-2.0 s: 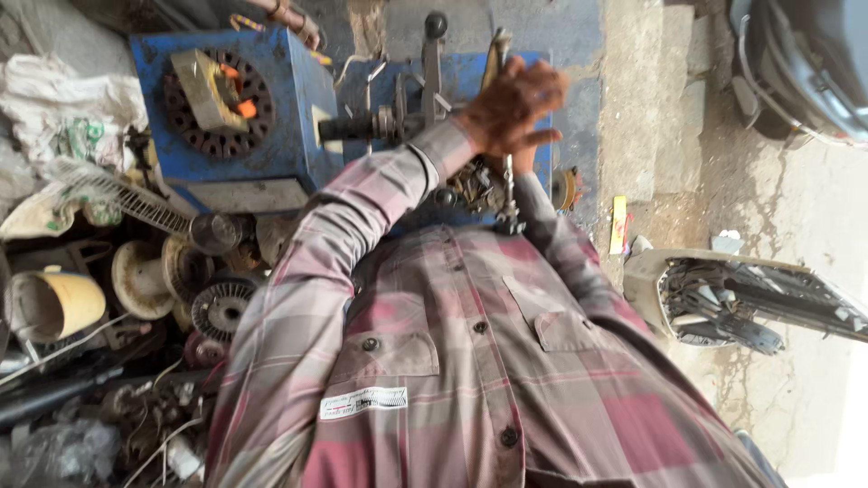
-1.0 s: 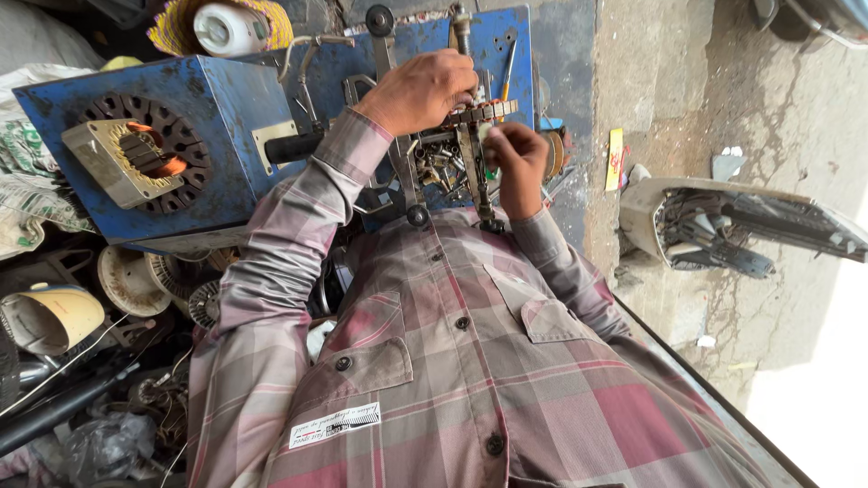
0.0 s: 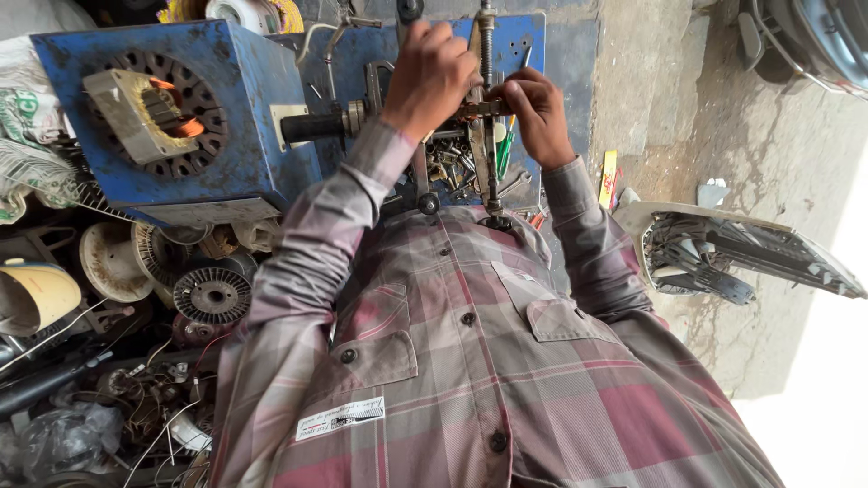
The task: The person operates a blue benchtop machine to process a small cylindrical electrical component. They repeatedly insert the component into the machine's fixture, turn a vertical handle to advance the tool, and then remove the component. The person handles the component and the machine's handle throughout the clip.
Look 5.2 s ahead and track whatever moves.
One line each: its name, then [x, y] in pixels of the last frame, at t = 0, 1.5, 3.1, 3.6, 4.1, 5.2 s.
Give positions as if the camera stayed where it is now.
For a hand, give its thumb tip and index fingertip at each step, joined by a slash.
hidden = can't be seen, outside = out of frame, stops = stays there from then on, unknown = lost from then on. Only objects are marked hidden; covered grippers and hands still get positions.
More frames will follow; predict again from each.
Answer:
round stator with copper windings: [486, 108] [503, 99] [485, 86] [463, 106] [465, 101] [465, 91]
left hand: [486, 76]/[468, 65] [495, 92]/[497, 88] unknown
right hand: [506, 80]/[488, 93] [485, 120]/[484, 119] [489, 84]/[503, 63] [475, 110]/[454, 93] [487, 67]/[458, 53] [440, 54]/[452, 23]

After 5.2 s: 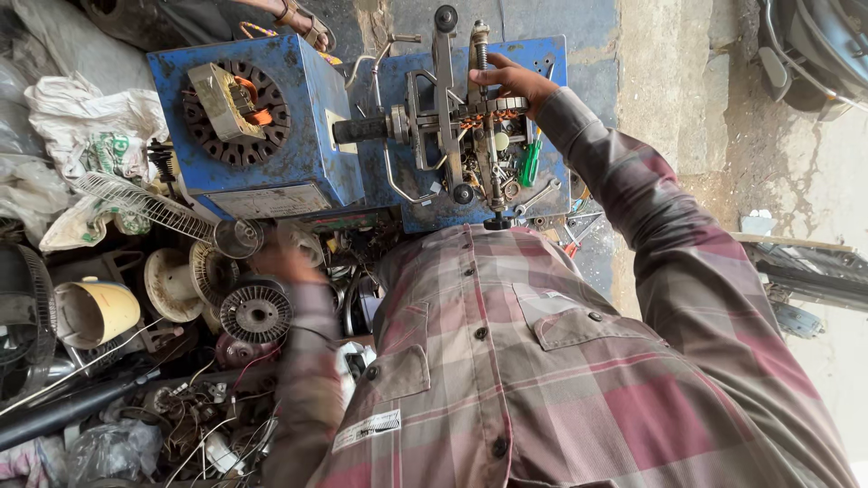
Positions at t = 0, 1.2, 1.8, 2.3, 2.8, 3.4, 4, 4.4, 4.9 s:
left hand: [280, 220]/[282, 222] [295, 220]/[296, 216] [177, 159]/[187, 153] [180, 164]/[189, 158] [180, 166]/[186, 160] [180, 168]/[184, 161] [184, 170]/[197, 191] [183, 170]/[196, 187] [182, 169]/[196, 177]
right hand: [471, 75]/[480, 54] [465, 77]/[469, 55] [465, 80]/[468, 63] [468, 81]/[469, 67] stops

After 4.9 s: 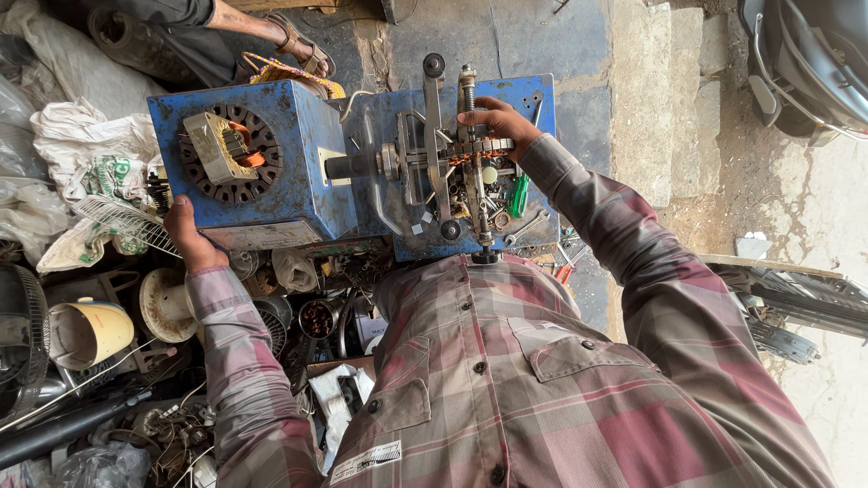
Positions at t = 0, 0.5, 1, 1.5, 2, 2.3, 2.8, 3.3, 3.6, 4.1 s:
left hand: [179, 198]/[193, 205] [183, 195]/[187, 190] [197, 189]/[208, 203] [200, 185]/[207, 182] [201, 183]/[215, 186] [203, 185]/[217, 191] [204, 185]/[218, 193] [204, 182]/[217, 191] [200, 179]/[209, 176] [207, 180]/[219, 193]

